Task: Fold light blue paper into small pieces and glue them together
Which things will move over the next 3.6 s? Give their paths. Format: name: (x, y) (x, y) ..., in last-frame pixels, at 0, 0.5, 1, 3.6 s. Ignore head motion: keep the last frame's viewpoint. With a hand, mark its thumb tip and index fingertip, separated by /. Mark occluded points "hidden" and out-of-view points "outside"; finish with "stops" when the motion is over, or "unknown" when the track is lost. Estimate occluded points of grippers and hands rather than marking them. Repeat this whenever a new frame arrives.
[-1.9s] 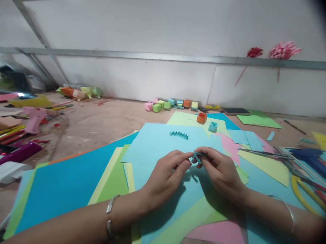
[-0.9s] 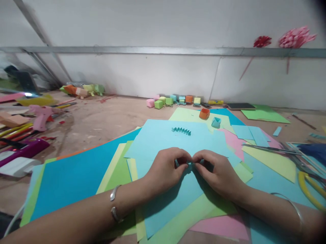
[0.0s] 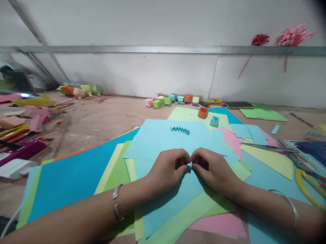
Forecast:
small folded light blue paper strip: (190, 165) (194, 166) (189, 161) (193, 154)
dark blue hot glue gun: (314, 150) (314, 150) (314, 150) outside
left hand: (184, 166)/(189, 164) (194, 159)/(194, 160) (190, 158)/(187, 156) (184, 161)/(190, 164)
right hand: (196, 163)/(193, 164) (201, 161)/(195, 162) (196, 162)/(193, 154) (319, 108)/(306, 120)

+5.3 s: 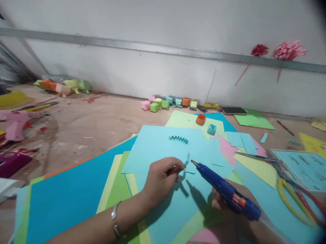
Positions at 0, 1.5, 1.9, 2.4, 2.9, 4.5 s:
small folded light blue paper strip: (186, 165) (186, 168) (188, 168) (196, 178) (204, 192) (200, 193)
dark blue hot glue gun: (225, 190) (221, 196) (225, 189) (233, 177) (232, 177) (226, 178)
left hand: (177, 169)/(182, 173) (175, 170)/(183, 175) (174, 171)/(184, 175) (184, 181)/(191, 185) (192, 191)/(198, 193) (195, 192)/(199, 196)
right hand: (209, 197)/(218, 205) (207, 203)/(209, 211) (210, 199)/(212, 204) (208, 201)/(220, 194) (206, 193)/(216, 190) (206, 192)/(209, 188)

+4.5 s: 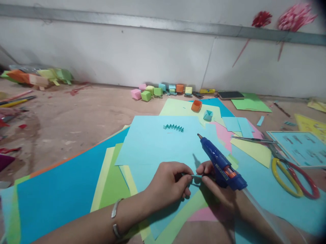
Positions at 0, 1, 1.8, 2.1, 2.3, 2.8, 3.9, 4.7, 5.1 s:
small folded light blue paper strip: (196, 178) (198, 180) (200, 181) (201, 177) (202, 180) (182, 157) stops
dark blue hot glue gun: (222, 163) (220, 159) (219, 162) (224, 160) (221, 161) (227, 179) (214, 180) (217, 179) (220, 171)
left hand: (192, 178)/(195, 181) (187, 179)/(189, 181) (192, 180)/(202, 181) (193, 179)/(202, 176) (196, 182)/(203, 188) (181, 161)/(178, 161) (173, 162)/(179, 163) (173, 164)/(180, 166) (173, 166)/(181, 167)
right hand: (202, 177)/(205, 173) (205, 178)/(202, 180) (200, 180)/(202, 179) (204, 176)/(204, 174) (203, 176)/(205, 175) (209, 179)/(218, 191) (204, 184)/(216, 196) (206, 182)/(221, 192) (209, 182)/(217, 190)

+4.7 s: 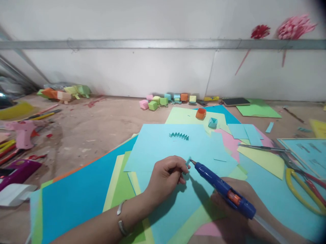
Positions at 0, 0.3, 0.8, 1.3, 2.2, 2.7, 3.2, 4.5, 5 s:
small folded light blue paper strip: (187, 165) (188, 164) (189, 165) (189, 165) (201, 190) (201, 192) (203, 195) (201, 185) (208, 194)
dark blue hot glue gun: (223, 189) (227, 181) (227, 179) (226, 180) (230, 171) (228, 175) (227, 187) (228, 165) (224, 170)
left hand: (178, 173)/(185, 175) (179, 175)/(186, 176) (178, 175)/(185, 177) (182, 173)/(185, 175) (201, 193)/(195, 194) (209, 201)/(203, 197) (201, 193)/(202, 200) (204, 188)/(201, 191) (205, 201)/(211, 198)
right hand: (213, 193)/(228, 204) (215, 192)/(224, 202) (216, 194)/(219, 200) (214, 197)/(219, 208) (211, 188)/(216, 189) (210, 189)/(211, 191) (208, 199)/(210, 193) (211, 184)/(212, 180) (208, 190)/(209, 185)

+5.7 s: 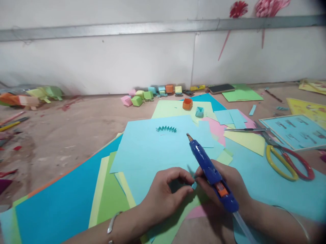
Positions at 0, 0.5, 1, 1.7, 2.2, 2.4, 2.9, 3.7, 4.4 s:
small folded light blue paper strip: (194, 184) (193, 182) (193, 180) (193, 182) (195, 186) (196, 190) (189, 179) (195, 178) (194, 183)
dark blue hot glue gun: (211, 173) (218, 173) (218, 173) (217, 174) (216, 165) (215, 167) (216, 163) (219, 156) (213, 168)
left hand: (191, 188)/(193, 186) (191, 187)/(194, 180) (190, 182)/(193, 173) (189, 182)/(194, 184) (193, 184)/(193, 186) (195, 190)/(196, 189) (190, 183)/(186, 169) (194, 186)/(193, 186) (190, 186)/(192, 184)

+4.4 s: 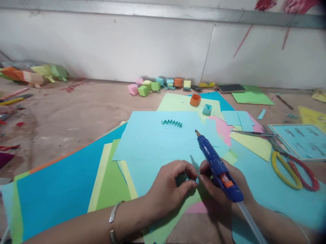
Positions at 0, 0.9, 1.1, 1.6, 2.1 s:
small folded light blue paper strip: (197, 180) (196, 179) (196, 179) (197, 179) (190, 174)
dark blue hot glue gun: (219, 167) (227, 186) (228, 186) (225, 187) hidden
left hand: (193, 182)/(195, 181) (194, 179)/(196, 178) (194, 179)/(198, 176) (192, 176)/(192, 180) (191, 172)/(185, 181)
right hand: (202, 176)/(203, 174) (205, 186)/(205, 187) stops

